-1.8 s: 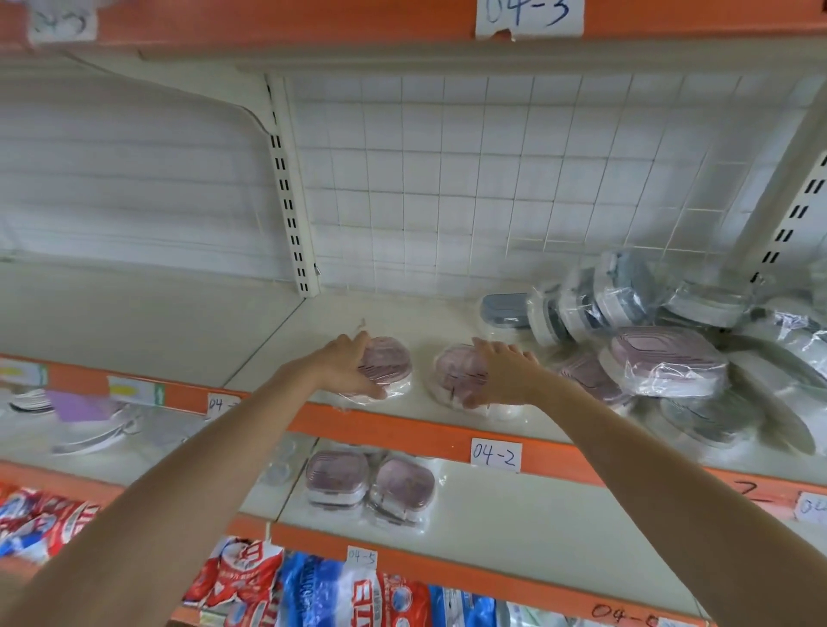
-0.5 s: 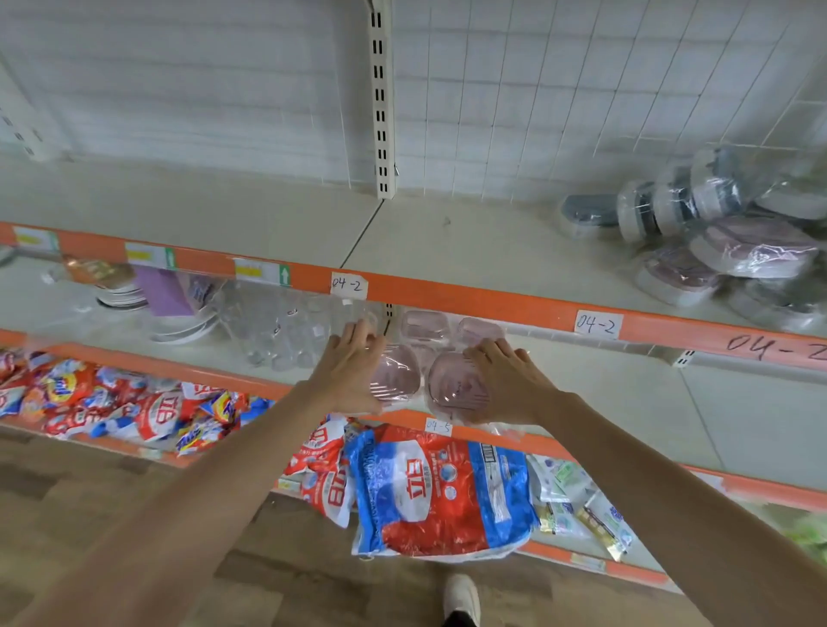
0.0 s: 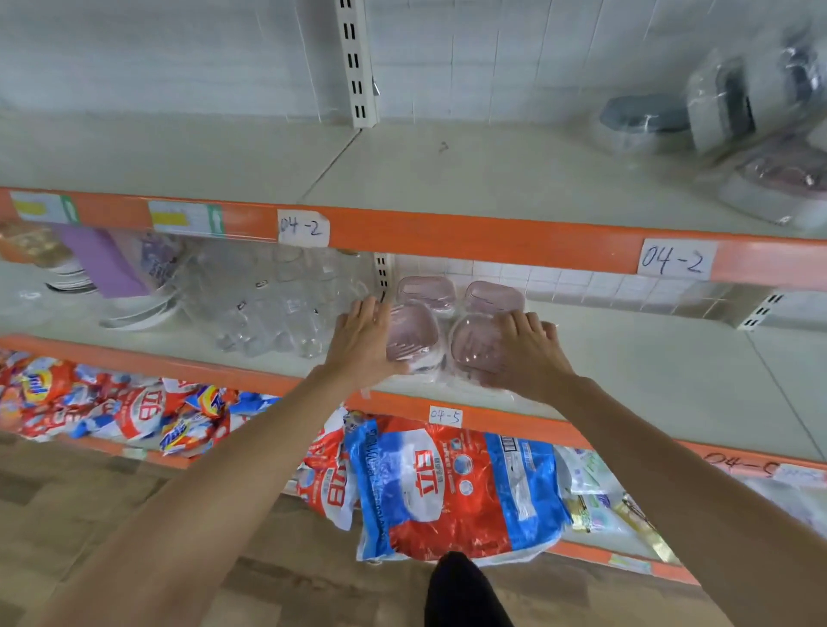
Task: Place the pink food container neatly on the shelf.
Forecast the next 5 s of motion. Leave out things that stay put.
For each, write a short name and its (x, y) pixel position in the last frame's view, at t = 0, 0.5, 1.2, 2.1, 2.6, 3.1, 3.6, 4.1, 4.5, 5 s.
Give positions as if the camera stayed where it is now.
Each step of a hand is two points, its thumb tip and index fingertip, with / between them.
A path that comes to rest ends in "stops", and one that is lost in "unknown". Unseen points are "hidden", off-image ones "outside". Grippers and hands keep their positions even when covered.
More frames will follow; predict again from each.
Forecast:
pink-lidded food container: (410, 336) (429, 283) stops
pink-lidded food container: (481, 345) (488, 298) (487, 297) (494, 290) stops
pink-lidded food container: (779, 185) (779, 185) (779, 185) (779, 185) (779, 185) (779, 185) (783, 199) (679, 160) (507, 235) (415, 363)
pink-lidded food container: outside outside outside outside outside outside outside (784, 148) (633, 214) (525, 375)
left hand: (411, 366)/(391, 302) (425, 298)/(418, 257) (424, 308)/(428, 280) (342, 364)/(330, 355) (457, 238)/(443, 230) (766, 124)/(737, 117) outside/(796, 141) (702, 191)/(676, 112) (514, 280)/(501, 181) (397, 404)/(398, 319)
right hand: (467, 373)/(494, 316) (481, 312)/(503, 270) (489, 302)/(477, 287) (412, 364)/(398, 347) (577, 246)/(555, 217) outside outside (794, 195)/(826, 103) (634, 283)/(654, 170) (538, 433)/(537, 335)

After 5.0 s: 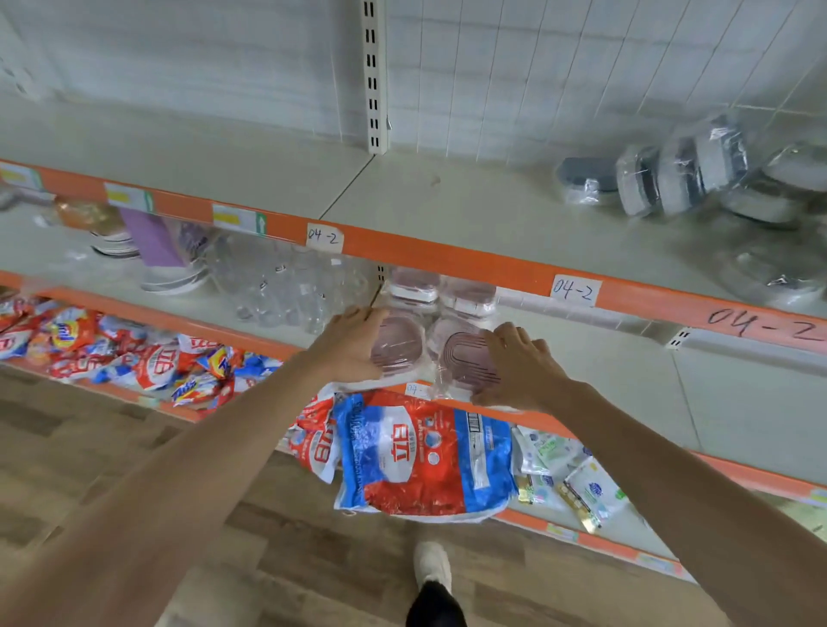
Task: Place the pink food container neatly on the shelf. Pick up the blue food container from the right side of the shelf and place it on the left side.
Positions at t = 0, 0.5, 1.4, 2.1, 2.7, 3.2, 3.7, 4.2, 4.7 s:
pink-lidded food container: (394, 343) (400, 327) (402, 312) (407, 317) stops
pink-lidded food container: (468, 358) (458, 335) (458, 324) stops
blue-lidded food container: (638, 180) (638, 180) (638, 180) (638, 180) (638, 180) (653, 175) (633, 181) (552, 204) (527, 222)
blue-lidded food container: (720, 153) (720, 153) (720, 153) (720, 153) (720, 153) (715, 151) (697, 157) (622, 226) (606, 248)
left hand: (379, 369)/(386, 311) (382, 338)/(393, 305) (394, 340)/(402, 321) (446, 318)/(443, 325) (654, 242)/(651, 242) (669, 175)/(664, 141) (650, 204)/(654, 150) (559, 222)/(556, 172) (547, 241)/(503, 202)
right hand: (469, 396)/(480, 332) (453, 355)/(466, 317) (448, 355)/(441, 335) (508, 352)/(501, 326) (773, 275)/(765, 252) (760, 179)/(755, 120) (722, 177)/(726, 108) (624, 241)/(615, 173) (609, 269)/(619, 210)

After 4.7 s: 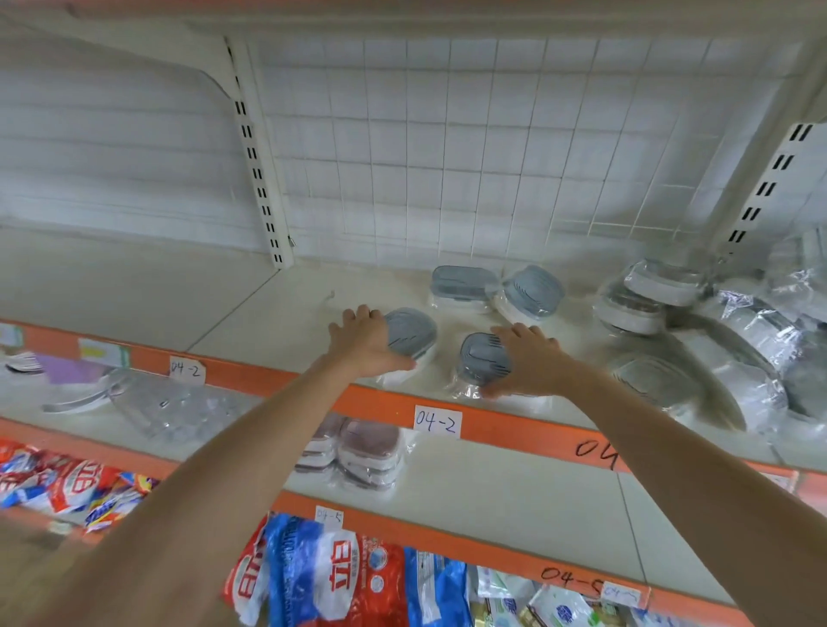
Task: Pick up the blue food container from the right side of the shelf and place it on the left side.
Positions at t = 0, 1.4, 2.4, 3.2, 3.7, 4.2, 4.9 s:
blue-lidded food container: (404, 340) (438, 535) (446, 441) stops
blue-lidded food container: (487, 363) (503, 552) (505, 454) (501, 464) stops
blue-lidded food container: (463, 287) (463, 287) (463, 287) (463, 287) (463, 287) (465, 287) (429, 319)
blue-lidded food container: (531, 295) (531, 295) (531, 295) (531, 295) (531, 295) (526, 298) (501, 348)
left hand: (416, 363)/(378, 322) (420, 551)/(441, 502) (437, 475)/(443, 443) (453, 476)/(462, 477) (455, 356)/(458, 354) (464, 313)/(459, 275) (432, 342)/(424, 308)
right hand: (477, 393)/(490, 328) (491, 574)/(509, 521) (494, 481)/(497, 452) (519, 502)/(504, 474) (565, 397)/(552, 373) (551, 321)/(534, 277) (518, 346)/(498, 332)

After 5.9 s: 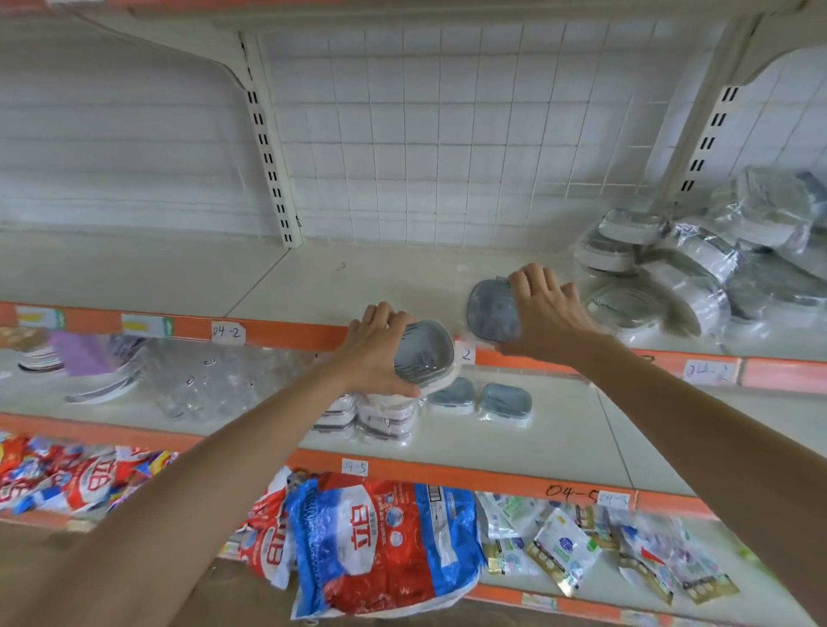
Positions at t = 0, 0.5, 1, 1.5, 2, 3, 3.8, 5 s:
blue-lidded food container: (421, 356) (446, 444) (459, 463) (450, 429) stops
blue-lidded food container: (496, 312) (517, 466) (513, 471) (506, 436) stops
gray-green lidded food container: (625, 310) (625, 310) (625, 310) (625, 310) (625, 310) (625, 310) (606, 308) (488, 302)
gray-green lidded food container: (685, 297) (685, 297) (685, 297) (685, 297) (685, 297) (685, 297) (653, 294) (544, 303)
left hand: (421, 391)/(412, 324) (439, 474)/(443, 407) (459, 480)/(461, 442) (445, 438)/(458, 414) (445, 446)/(450, 430) (550, 318)/(547, 328) (619, 324)/(606, 296) (491, 330)/(483, 272)
right hand: (496, 345)/(510, 284) (520, 496)/(524, 431) (510, 489)/(518, 449) (500, 443)/(500, 429) (496, 455)/(497, 436) (619, 347)/(605, 337) (641, 303)/(676, 281) (533, 328)/(572, 283)

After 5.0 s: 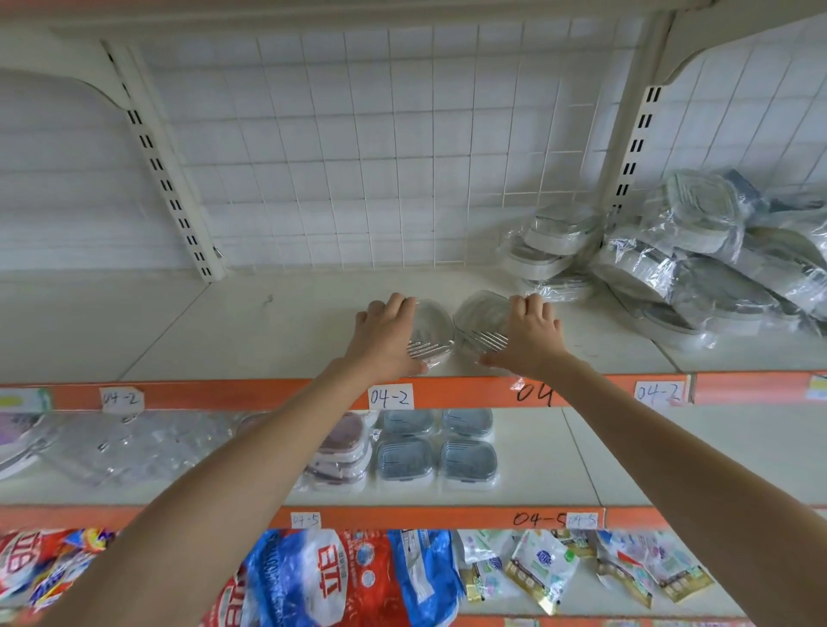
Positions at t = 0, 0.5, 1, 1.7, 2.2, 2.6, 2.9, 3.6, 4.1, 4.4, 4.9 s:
gray-green lidded food container: (424, 334) (408, 357) (400, 473) (409, 469) (419, 427) (418, 417) (411, 417) stops
gray-green lidded food container: (487, 326) (495, 328) (483, 474) (479, 478) (473, 429) (463, 414) (466, 413) (468, 421) stops
left hand: (428, 365)/(415, 300) (390, 407)/(395, 332) (390, 504)/(402, 427) (408, 499)/(404, 441) (417, 439)/(414, 406) (414, 421)/(415, 407) (409, 437)/(413, 420) (448, 489)/(446, 491) (590, 406)/(578, 406) (590, 310)/(603, 305) (589, 246)/(573, 215)
right hand: (475, 358)/(512, 303) (476, 366)/(529, 309) (480, 515)/(504, 442) (471, 502)/(498, 452) (476, 446)/(484, 407) (473, 419)/(464, 402) (479, 429)/(465, 408) (494, 496)/(475, 481) (633, 418)/(613, 399) (663, 333)/(644, 312) (626, 277)/(640, 239)

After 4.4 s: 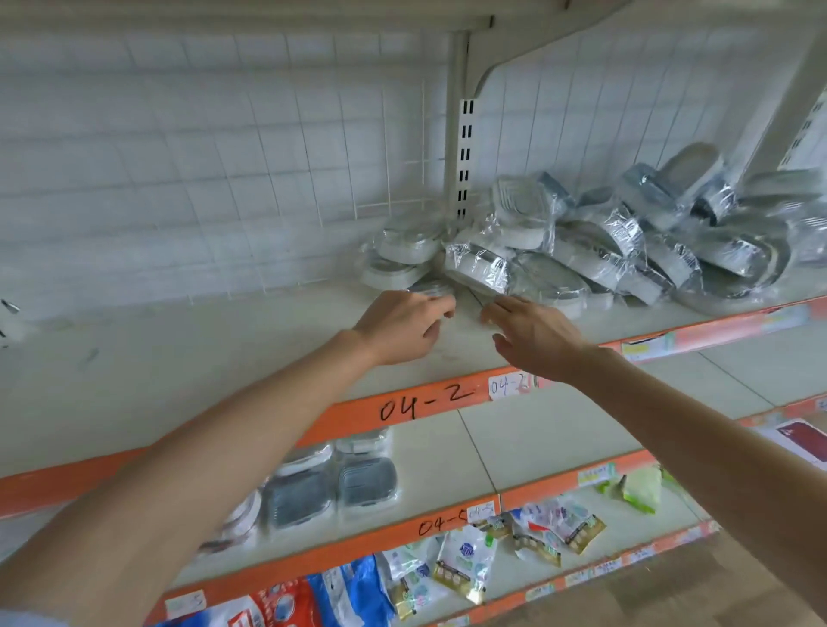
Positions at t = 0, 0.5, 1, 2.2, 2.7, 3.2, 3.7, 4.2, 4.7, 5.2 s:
gray-green lidded food container: (407, 242) (410, 243) (410, 248) (257, 368) (244, 363) (228, 429) (249, 536) (289, 551) (309, 482) (302, 486)
gray-green lidded food container: (478, 265) (471, 263) (458, 263) (343, 341) (322, 331) (325, 381) (343, 495) (367, 532) (366, 466) (368, 469)
left hand: (433, 317)/(446, 309) (434, 252)/(417, 224) (427, 253)/(394, 222) (278, 383)/(232, 343) (258, 398)/(220, 340) (240, 474)/(198, 391) (255, 588)/(237, 494) (290, 591)/(275, 512) (323, 500)/(303, 465) (303, 503)/(296, 468)
right hand: (499, 328)/(483, 311) (467, 279)/(475, 241) (444, 277)/(459, 243) (317, 355)/(342, 310) (315, 371)/(331, 294) (333, 430)/(326, 350) (357, 535)/(335, 462) (378, 564)/(362, 500) (384, 479)/(366, 440) (381, 487)/(362, 465)

